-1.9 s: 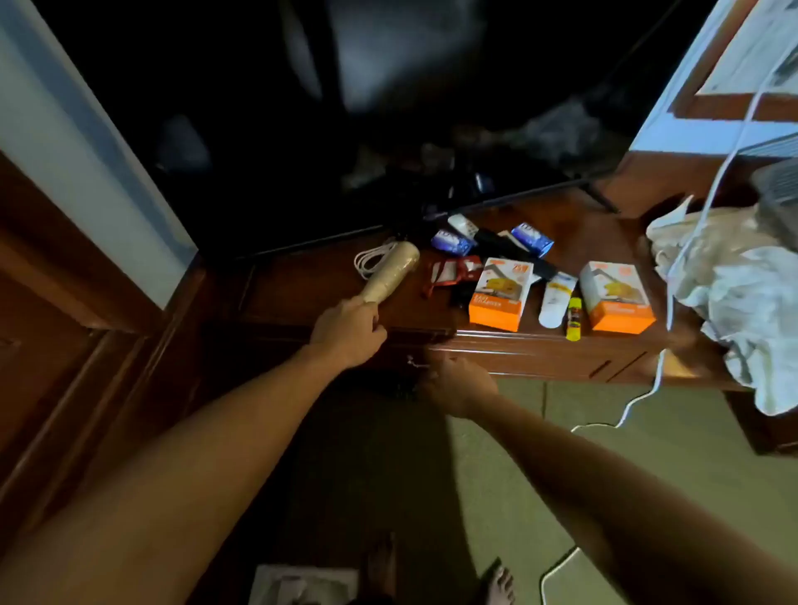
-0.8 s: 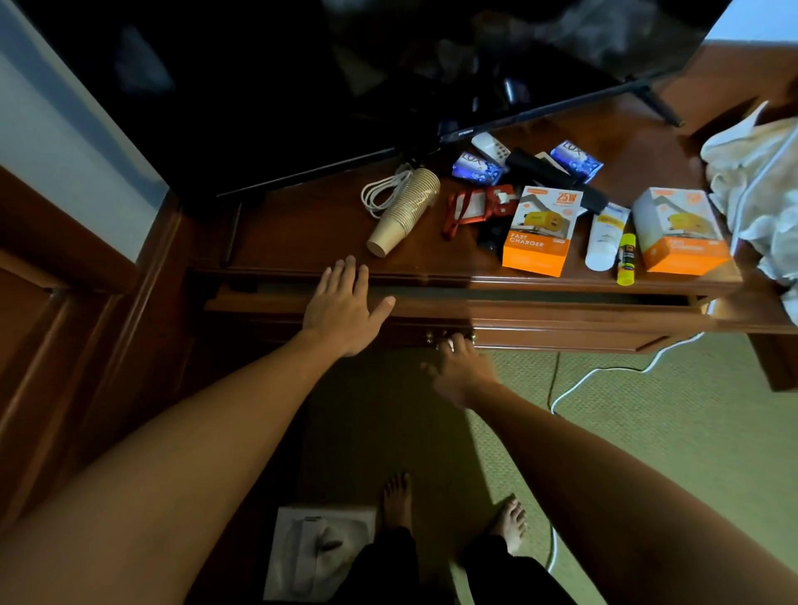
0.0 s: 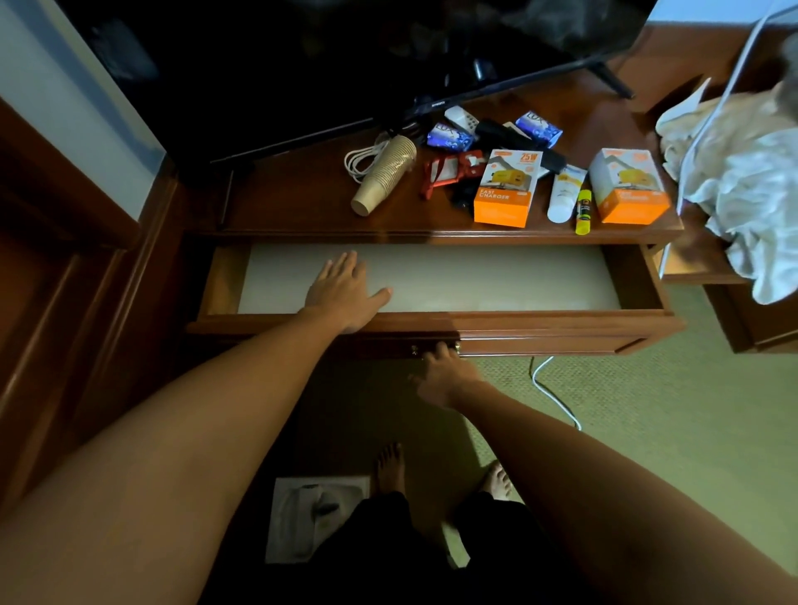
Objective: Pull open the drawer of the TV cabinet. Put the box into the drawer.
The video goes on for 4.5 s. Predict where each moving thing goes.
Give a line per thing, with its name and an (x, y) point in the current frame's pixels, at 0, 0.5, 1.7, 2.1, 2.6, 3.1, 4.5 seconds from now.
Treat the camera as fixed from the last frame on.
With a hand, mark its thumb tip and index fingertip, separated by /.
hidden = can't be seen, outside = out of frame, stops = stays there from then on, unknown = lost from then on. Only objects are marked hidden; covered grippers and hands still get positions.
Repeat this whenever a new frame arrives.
wooden drawer with white bottom: (434, 297) (435, 296) (417, 306) stops
orange and white charger box: (507, 187) (507, 187) (531, 176) (577, 202) (557, 280) (551, 281) (590, 275)
orange and white charger box: (628, 186) (628, 186) (634, 172) (656, 193) (626, 286) (601, 280) (619, 282)
left hand: (388, 286)/(360, 255) (394, 311)/(378, 292) (547, 188)/(508, 161) (598, 210)/(551, 179) (579, 279)/(531, 256) (566, 280)/(529, 270) (608, 280)/(597, 292)
right hand: (410, 375)/(426, 351) (410, 391)/(425, 364) (617, 187)/(633, 166) (638, 201)/(659, 187) (612, 292)/(630, 279) (581, 287)/(597, 273) (605, 291)/(603, 287)

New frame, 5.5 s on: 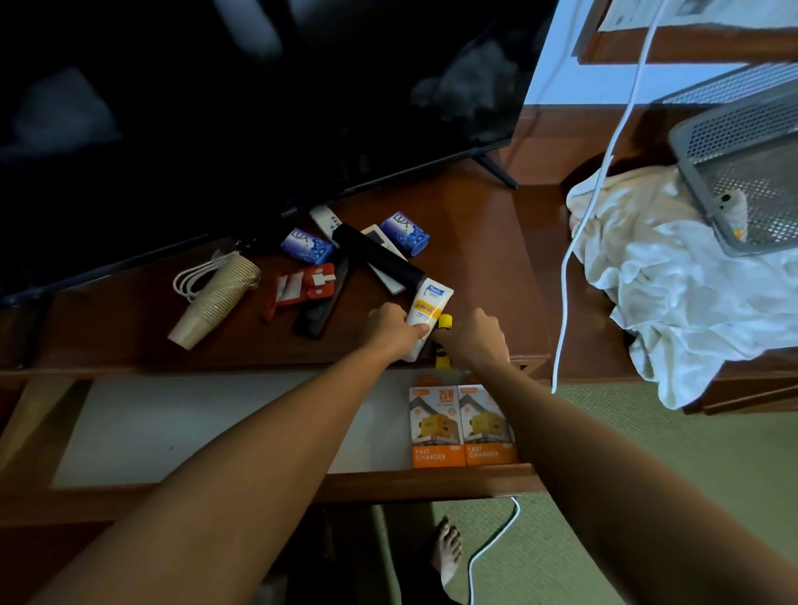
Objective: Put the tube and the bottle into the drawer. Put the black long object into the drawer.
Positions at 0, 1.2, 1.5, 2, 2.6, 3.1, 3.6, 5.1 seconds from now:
white and yellow tube: (425, 316) (469, 415) (472, 415) (482, 416) (470, 411) stops
yellow glue stick bottle: (444, 339) (497, 425) (497, 427) (498, 431) stops
long black remote: (379, 257) (379, 257) (379, 257) (379, 257) (379, 257) (367, 250) (383, 258) (379, 436)
long black remote: (323, 299) (323, 299) (323, 299) (323, 299) (323, 299) (323, 299) (323, 299) (342, 438)
red badge holder with lanyard: (303, 286) (303, 286) (303, 286) (303, 286) (303, 286) (313, 279) (284, 290) (257, 297)
left hand: (426, 324)/(409, 330) (470, 409)/(454, 410) (473, 416)/(466, 414) (473, 414)/(469, 412) (332, 303)/(331, 307) (322, 289)/(310, 262) (286, 296)/(286, 257) (355, 431)/(334, 432)
right hand: (434, 333)/(456, 337) (500, 410)/(503, 405) (500, 432)/(503, 415) (505, 428)/(499, 407) (404, 304)/(404, 300) (368, 264)/(383, 244) (382, 278)/(394, 261) (360, 451)/(386, 446)

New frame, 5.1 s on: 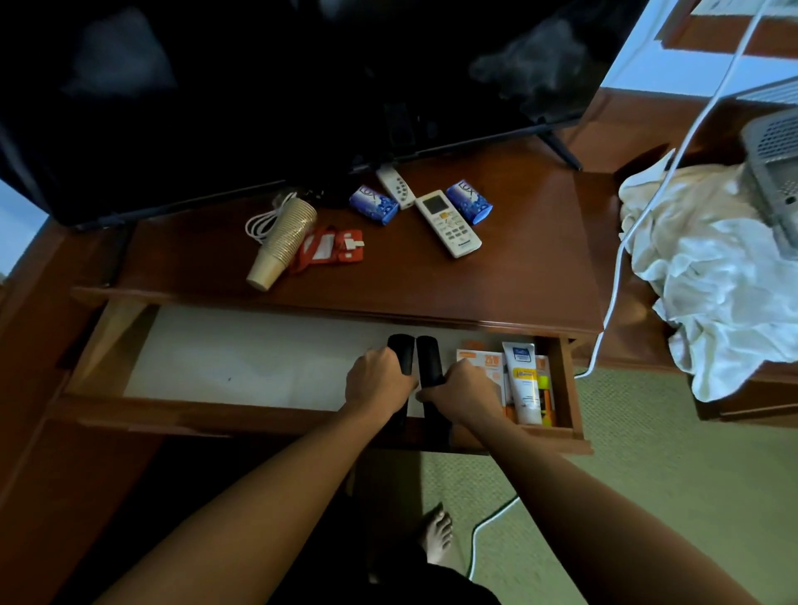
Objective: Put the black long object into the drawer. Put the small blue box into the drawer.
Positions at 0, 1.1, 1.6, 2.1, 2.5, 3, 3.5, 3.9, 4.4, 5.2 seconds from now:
long black remote: (433, 387) (424, 367) stops
long black remote: (398, 384) (391, 365) stops
blue Lux soap box: (373, 205) (373, 205) (373, 205) (373, 205) (373, 205) (383, 208) (402, 201) (378, 319) (358, 387) (371, 407)
blue Lux soap box: (468, 202) (468, 202) (468, 202) (468, 202) (468, 202) (461, 193) (480, 191) (418, 312) (375, 376) hidden
left hand: (413, 378)/(394, 376) (396, 395)/(394, 347) (397, 375)/(395, 355) (392, 304)/(388, 293) (369, 215)/(369, 205) (371, 213)/(388, 186) (411, 217)/(398, 187) (394, 325)/(375, 309) (360, 373)/(349, 383) (396, 349)/(387, 356)
right hand: (418, 396)/(441, 395) (414, 384)/(413, 356) (414, 377)/(418, 358) (420, 299)/(429, 289) (435, 212)/(448, 201) (461, 198)/(467, 184) (468, 205)/(484, 185) (404, 330)/(425, 299) (364, 389)/(386, 361) (416, 375)/(421, 364)

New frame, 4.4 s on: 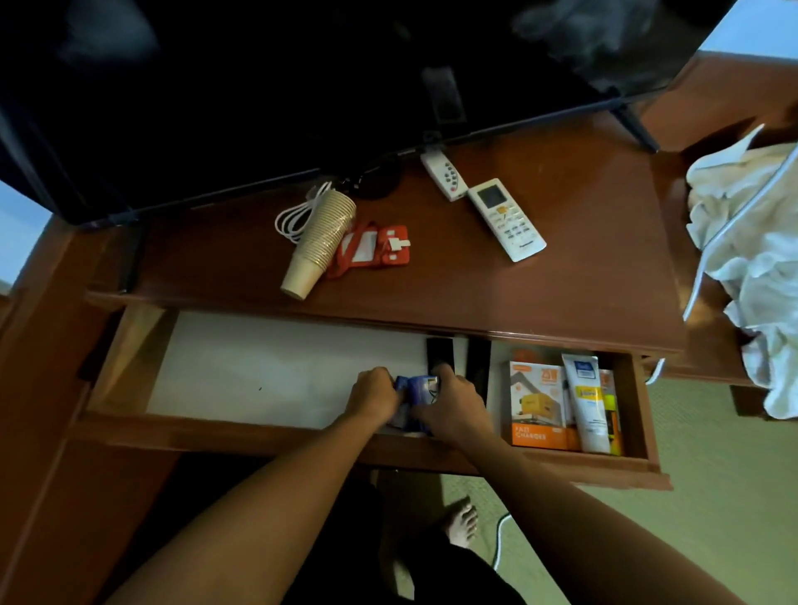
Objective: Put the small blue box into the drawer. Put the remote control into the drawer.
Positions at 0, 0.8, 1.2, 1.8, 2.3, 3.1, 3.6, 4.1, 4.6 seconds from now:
long black remote: (478, 374) (479, 386) (481, 386) (500, 389) (510, 374) stops
long black remote: (440, 364) (440, 364) (449, 386) (467, 389) (469, 369) stops
blue Lux soap box: (401, 402) (417, 427) (417, 427) (417, 427) (421, 427) hidden hidden hidden hidden
blue Lux soap box: (423, 393) hidden hidden hidden (422, 406) (439, 415) stops
small white remote: (444, 173) (444, 173) (444, 173) (444, 173) (444, 173) (444, 173) (447, 166) (460, 174) (474, 244)
white remote with display: (506, 220) (506, 220) (506, 220) (506, 220) (506, 220) (506, 220) (502, 211) (506, 224) (525, 265)
left hand: (403, 386)/(391, 396) (444, 362)/(433, 368) (438, 373)/(433, 349) (452, 383)/(445, 363) (419, 404)/(410, 408) (443, 296)/(438, 306) (463, 174)/(443, 182) (480, 193)/(448, 189) (487, 238)/(462, 221)
right hand: (412, 409)/(433, 375) (466, 390)/(469, 376) (463, 404)/(462, 378) (475, 406)/(478, 385) (429, 398)/(432, 389) (462, 299)/(475, 311) (488, 221)/(505, 195) (490, 235)/(520, 203) (509, 266)/(541, 251)

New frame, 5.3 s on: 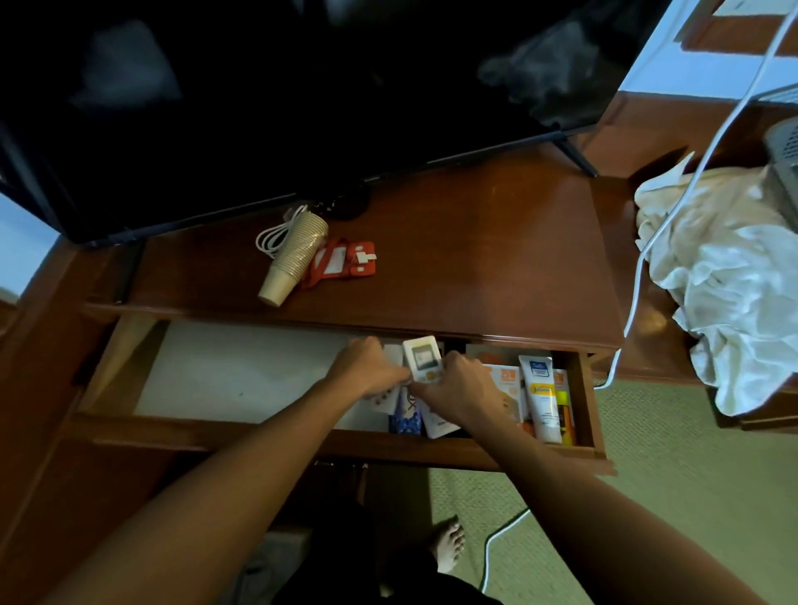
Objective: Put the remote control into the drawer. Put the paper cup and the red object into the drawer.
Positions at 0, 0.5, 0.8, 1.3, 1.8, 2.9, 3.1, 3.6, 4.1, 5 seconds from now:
small white remote: (389, 378) (432, 398) (429, 404) stops
white remote with display: (430, 384) (466, 394) (457, 394) (450, 393) stops
stack of paper cups: (293, 258) (293, 258) (293, 258) (293, 258) (293, 258) (303, 256) (305, 269) (324, 380) (327, 378) (334, 378)
red badge holder with lanyard: (340, 261) (340, 261) (340, 261) (340, 261) (340, 261) (340, 261) (351, 269) (383, 369) (364, 380) (365, 399)
left hand: (414, 372)/(385, 376) (444, 391)/(427, 392) (436, 393)/(418, 392) (427, 392)/(420, 386) (417, 346)/(417, 356) (308, 269)/(288, 246) (316, 280)/(297, 249) (322, 390)/(332, 356) (341, 373)/(330, 373) (346, 376)/(332, 366)
right hand: (409, 384)/(440, 376) (443, 388)/(478, 382) (454, 394)/(472, 384) (465, 391)/(472, 388) (429, 334)/(437, 343) (340, 278)/(355, 237) (350, 291)/(365, 257) (383, 387)/(387, 352) (382, 379)/(379, 378) (372, 410)/(372, 393)

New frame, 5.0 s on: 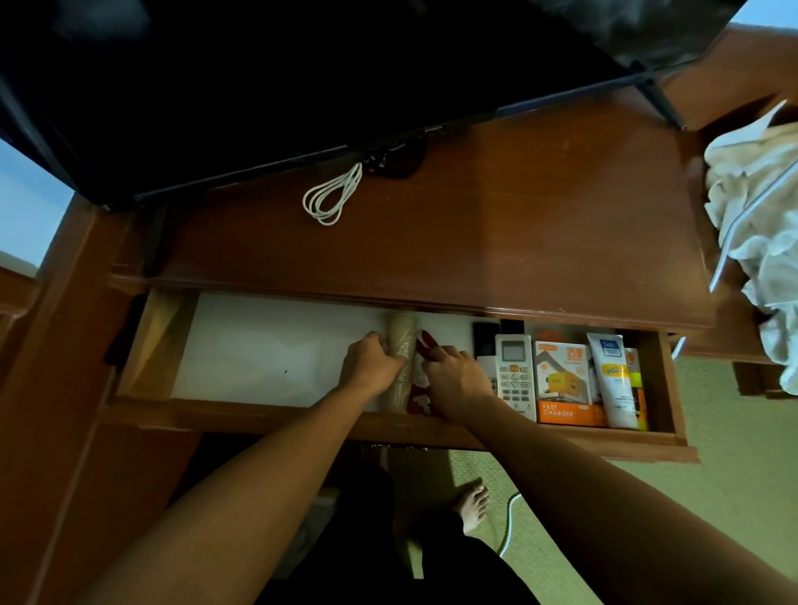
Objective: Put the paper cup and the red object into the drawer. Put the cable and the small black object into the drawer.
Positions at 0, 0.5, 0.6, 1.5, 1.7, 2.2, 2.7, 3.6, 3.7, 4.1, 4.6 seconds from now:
stack of paper cups: (399, 362) (400, 364) (382, 340) stops
coiled white cable: (332, 195) (332, 195) (332, 195) (332, 195) (338, 182) (352, 226) (352, 235) (336, 351) (327, 356) (322, 366) (327, 367)
coiled black cable bundle: (395, 158) (395, 158) (395, 158) (395, 158) (395, 159) (405, 214) (405, 229) (381, 361) (367, 368) (349, 367) (357, 374)
left hand: (403, 356)/(384, 343) (399, 358)/(392, 352) (404, 350)/(395, 344) (351, 209)/(325, 168) (349, 215)/(337, 182) (356, 246)/(345, 224) (353, 250)/(337, 224) (348, 358)/(334, 370) (339, 361)/(321, 375) (316, 370)/(315, 377) (327, 372)/(320, 379)
right hand: (429, 391)/(427, 372) (413, 362)/(419, 345) (411, 352)/(421, 338) (392, 203)/(398, 162) (389, 200)/(396, 158) (413, 249)/(410, 205) (406, 258)/(405, 185) (364, 392)/(392, 336) (346, 392)/(383, 347) (330, 368)/(369, 348) (348, 390)/(370, 360)

